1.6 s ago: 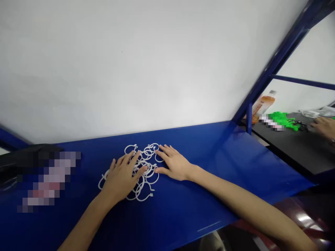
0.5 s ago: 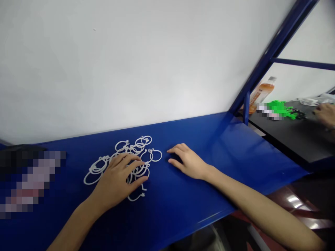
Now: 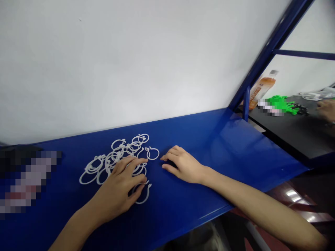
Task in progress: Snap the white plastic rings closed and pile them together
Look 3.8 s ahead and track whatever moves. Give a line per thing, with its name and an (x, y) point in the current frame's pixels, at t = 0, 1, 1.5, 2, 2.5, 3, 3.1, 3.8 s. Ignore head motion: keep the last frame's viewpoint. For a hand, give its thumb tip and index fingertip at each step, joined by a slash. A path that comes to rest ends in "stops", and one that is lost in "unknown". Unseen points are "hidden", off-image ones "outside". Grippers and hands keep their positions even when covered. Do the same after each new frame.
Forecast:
white plastic ring: (142, 193) (170, 163) (164, 162) (168, 164) (166, 167) (165, 171) (165, 171) (187, 136)
left hand: (140, 183)/(144, 184) (159, 159)/(161, 152) (157, 159)/(156, 160) (160, 159)/(159, 160) (159, 158)/(163, 156) (155, 159)/(160, 153) (156, 159)/(161, 153) (157, 158)/(160, 159)
right hand: (162, 167)/(160, 162) (166, 157)/(164, 159) (167, 163)/(166, 155) (168, 157)/(167, 157) (167, 161)/(164, 162) (165, 167)/(166, 170) (165, 167)/(166, 170) (187, 134)/(185, 132)

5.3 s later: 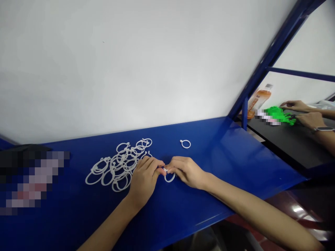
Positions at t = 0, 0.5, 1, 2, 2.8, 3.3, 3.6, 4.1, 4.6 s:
white plastic ring: (170, 175) (180, 147) (183, 148) (189, 148) stops
white plastic ring: (146, 156) (146, 156) (157, 163) (169, 178) (183, 143) stops
white plastic ring: hidden hidden hidden hidden hidden (158, 165) (170, 170) (171, 170) (168, 173)
left hand: (161, 165)/(163, 171) (152, 158)/(145, 150) (160, 164)/(155, 157) (162, 165)/(160, 172) (145, 167)/(148, 166) (152, 161)/(150, 164) (164, 168)/(161, 173) (165, 169)/(165, 170) (158, 164)/(160, 171)
right hand: (171, 169)/(165, 174) (182, 145)/(175, 142) (173, 155)/(171, 150) (168, 170)/(163, 173) (183, 138)/(182, 138) (170, 162)/(166, 156) (170, 166)/(162, 167) (168, 167)/(163, 161) (170, 168)/(163, 169)

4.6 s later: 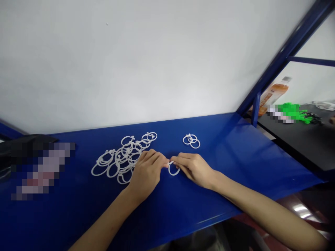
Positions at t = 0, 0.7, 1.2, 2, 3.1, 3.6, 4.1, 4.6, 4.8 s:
white plastic ring: (174, 168) (191, 132) (187, 136) stops
white plastic ring: hidden hidden (150, 145) (175, 158) (175, 166) (172, 171) (194, 130) (195, 124) (191, 127)
white plastic ring: (152, 136) (152, 136) (152, 136) (152, 136) (152, 136) (152, 136) (155, 140) (166, 151) (168, 152)
left hand: (163, 159)/(166, 166) (150, 148)/(147, 144) (151, 150)/(149, 150) (170, 162)/(168, 160) (167, 158)/(163, 162) (165, 159)/(164, 160) (161, 154)/(157, 144) (170, 165)/(169, 155) (173, 168)/(173, 158)
right hand: (175, 163)/(169, 163) (194, 129)/(191, 126) (192, 131)/(190, 133) (173, 154)/(172, 157) (175, 158)/(170, 159) (173, 166)/(168, 168) (198, 130)/(196, 126) (198, 126)/(195, 126) (194, 128)/(192, 130)

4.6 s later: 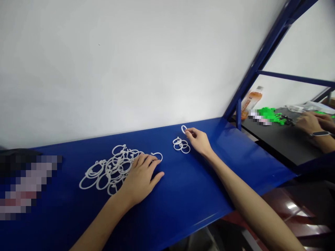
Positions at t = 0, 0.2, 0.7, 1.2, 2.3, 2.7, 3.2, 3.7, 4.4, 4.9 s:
white plastic ring: (184, 130) (181, 133) (180, 138) hidden (181, 137) stops
white plastic ring: (157, 158) (159, 159) (159, 160) (160, 162) (162, 178) (163, 166) (159, 169) (185, 136) stops
white plastic ring: hidden hidden hidden hidden hidden hidden hidden (138, 155) (141, 157) (154, 154)
left hand: (161, 172)/(161, 162) (164, 174)/(164, 164) (163, 173)/(163, 165) (159, 167)/(160, 167) (157, 165)/(156, 172) (159, 167)/(157, 172) (155, 164)/(153, 169) (145, 159)/(137, 155) (144, 161)/(142, 160) (153, 162)/(154, 160)
right hand: (187, 132)/(184, 132) (183, 134)/(182, 136) (182, 135)/(180, 139) (173, 143)/(171, 146) (163, 175)/(163, 175) (163, 162)/(167, 163) (165, 166)/(159, 166) (190, 137)/(190, 137) (189, 137)/(189, 138) (178, 143)/(177, 141)

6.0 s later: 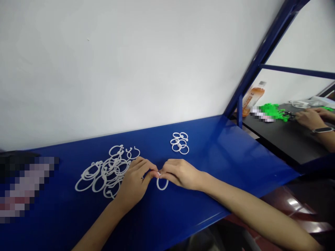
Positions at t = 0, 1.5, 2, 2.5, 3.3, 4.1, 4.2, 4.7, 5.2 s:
white plastic ring: (162, 181) (188, 137) stops
white plastic ring: (134, 153) (134, 153) (143, 156) (164, 165) (162, 182) (189, 145) stops
white plastic ring: hidden hidden hidden hidden hidden (137, 181) (139, 179) (149, 169) (163, 166)
white plastic ring: hidden hidden hidden hidden hidden hidden hidden (141, 173) (159, 174)
left hand: (156, 167)/(155, 174) (141, 159)/(135, 156) (144, 159)/(144, 160) (160, 171)/(162, 162) (155, 169)/(157, 178) (138, 173)/(141, 172) (140, 170)/(140, 173) (145, 164)/(145, 165) (163, 176)/(158, 157)
right hand: (160, 177)/(162, 178) (190, 139)/(192, 140) (189, 133)/(190, 137) (164, 162)/(165, 164) (163, 178)/(161, 179) (191, 140)/(187, 141) (191, 140)/(187, 141) (183, 137)/(181, 137) (163, 164)/(161, 161)

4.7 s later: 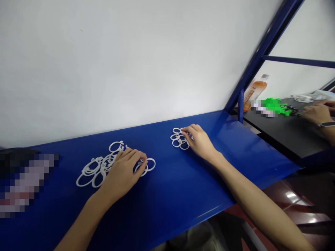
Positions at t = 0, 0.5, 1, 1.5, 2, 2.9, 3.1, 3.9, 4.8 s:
white plastic ring: (149, 165) (163, 161) (169, 159) (165, 166) (163, 177) (190, 136) (189, 137) hidden (184, 138)
white plastic ring: (141, 169) (159, 170) (151, 165) hidden hidden (150, 164) (152, 162) (161, 163) (160, 162)
left hand: (145, 160)/(145, 161) (163, 172)/(158, 153) (154, 167)/(157, 157) (157, 165)/(160, 161) (153, 164)/(156, 169) (154, 167)/(151, 159) (155, 166)/(153, 156) (159, 169)/(162, 156) (156, 161)/(154, 161)
right hand: (183, 133)/(181, 133) (163, 160)/(161, 157) (168, 155)/(165, 155) (163, 160)/(162, 161) (160, 172)/(159, 175) (187, 130)/(186, 131) (186, 131)/(186, 133) (168, 151)/(165, 145) (165, 161)/(159, 160)

